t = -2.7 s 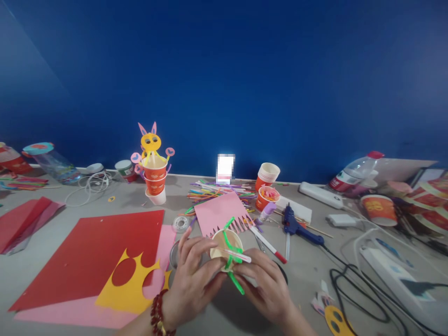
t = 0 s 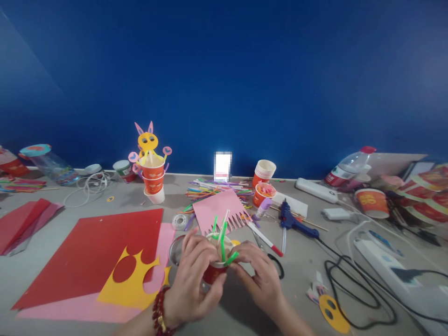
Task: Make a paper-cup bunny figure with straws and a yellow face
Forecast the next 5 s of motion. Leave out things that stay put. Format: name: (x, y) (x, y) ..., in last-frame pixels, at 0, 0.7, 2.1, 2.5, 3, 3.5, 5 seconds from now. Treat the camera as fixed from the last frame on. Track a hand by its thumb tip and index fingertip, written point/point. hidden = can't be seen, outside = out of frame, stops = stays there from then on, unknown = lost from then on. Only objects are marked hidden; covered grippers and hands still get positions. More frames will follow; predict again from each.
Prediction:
red paper cup with green and pink straws: (218, 259) (218, 258) (213, 252) (216, 251) (218, 252) (218, 253) (211, 249)
left hand: (217, 270)/(225, 269) (218, 266)/(223, 270) (220, 263)/(226, 267) (219, 261)/(227, 268) (219, 262)/(228, 271) (220, 264)/(231, 272) (217, 260)/(225, 269)

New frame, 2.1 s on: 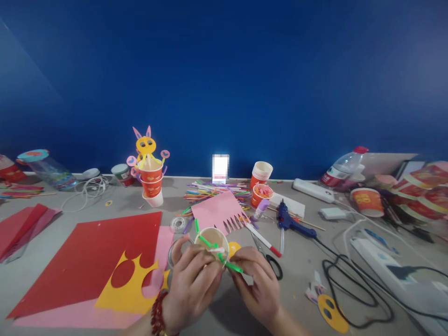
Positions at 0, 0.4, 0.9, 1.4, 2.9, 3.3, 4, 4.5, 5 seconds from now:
left hand: (218, 264)/(224, 268) (217, 263)/(225, 270) (217, 263)/(226, 272) (218, 266)/(228, 273) (215, 262)/(223, 270) (214, 263)/(223, 270) (214, 263)/(217, 274) (214, 264)/(223, 273) (212, 265)/(214, 275)
right hand: (238, 269)/(230, 269) (236, 266)/(230, 268) (237, 269)/(231, 271) (238, 271)/(231, 272) (230, 264)/(226, 273) (229, 267)/(225, 274) (240, 266)/(236, 271) (229, 267)/(224, 273) (235, 262)/(233, 272)

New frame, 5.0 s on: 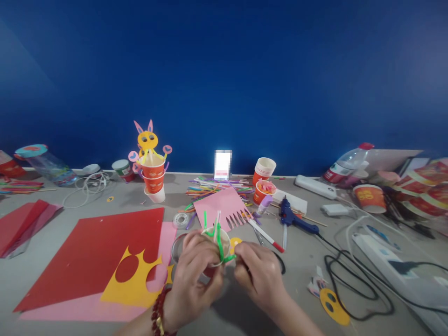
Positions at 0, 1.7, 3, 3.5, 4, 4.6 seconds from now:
red paper cup with green and pink straws: (215, 253) (212, 243) (222, 248) (223, 243) (221, 243) (219, 249)
left hand: (217, 261)/(220, 271) (216, 254)/(218, 264) (223, 263)/(226, 271) (210, 256)/(211, 252) (203, 237)/(202, 228) (199, 224)/(200, 225)
right hand: (241, 258)/(239, 268) (274, 288)/(276, 302) (233, 264)/(232, 265) (237, 261)/(233, 260) (236, 259)/(235, 259) (240, 261)/(237, 261)

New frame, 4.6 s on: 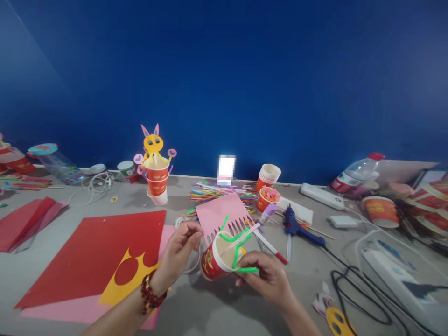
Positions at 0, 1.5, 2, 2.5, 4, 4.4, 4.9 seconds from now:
red paper cup with green and pink straws: (220, 257) (236, 234) (239, 235) (230, 244) (211, 252) (207, 260) (206, 263)
right hand: (241, 272)/(239, 271) (260, 242)/(258, 241) (262, 244)/(260, 243) (253, 253)/(252, 252) (248, 242)/(243, 233) (245, 262)/(237, 247) (252, 256)/(246, 249)

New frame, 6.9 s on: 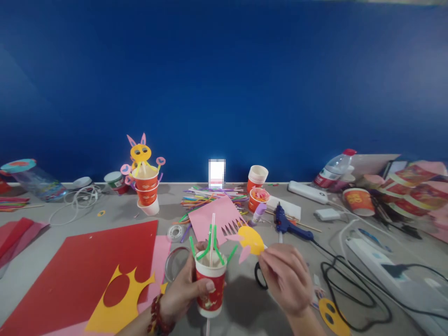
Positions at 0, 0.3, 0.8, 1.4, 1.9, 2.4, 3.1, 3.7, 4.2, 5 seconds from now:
red paper cup with green and pink straws: (211, 284) (209, 282) (211, 287) (211, 292) (212, 294) (212, 295) (213, 298) (214, 300) (215, 302) (216, 305)
yellow bunny face with pink ears: (251, 241) (245, 246) (234, 237) (218, 235) (218, 235) (219, 233) (220, 233) (222, 234) (225, 237) (227, 240)
left hand: (212, 281)/(213, 242) (204, 255)/(209, 244) (215, 270)/(211, 247) (214, 271)/(212, 247) (215, 272)/(213, 249) (216, 273)/(216, 249) (217, 276)/(217, 250) (217, 276)/(218, 252) (220, 281)/(220, 255) (221, 284)/(221, 257)
right hand: (263, 255)/(259, 257) (261, 257)/(260, 257) (244, 237)/(246, 243) (229, 237)/(232, 242) (229, 236)/(232, 241) (230, 235)/(233, 239) (231, 234)/(234, 237) (228, 235)/(233, 237) (224, 239)/(223, 234) (225, 240)/(222, 237)

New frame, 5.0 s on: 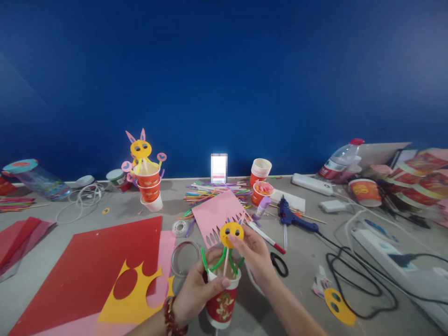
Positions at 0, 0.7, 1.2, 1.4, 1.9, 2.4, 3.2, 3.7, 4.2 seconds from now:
yellow bunny face with pink ears: (232, 234) (233, 236) (236, 240) (237, 240) (238, 243) (238, 244) (235, 240) stops
left hand: (227, 278)/(226, 251) (228, 282)/(228, 253) (230, 286)/(228, 256) (231, 286)/(229, 257) (234, 288)/(231, 259) (234, 289)/(232, 262) (228, 286)/(227, 254) stops
right hand: (229, 235)/(226, 232) (227, 240)/(225, 238) (237, 233)/(236, 232) (238, 233)/(239, 235) (239, 233)/(238, 231) (239, 231)/(239, 232) (226, 248)/(225, 243) (228, 244)/(223, 246) (230, 243)/(226, 242)

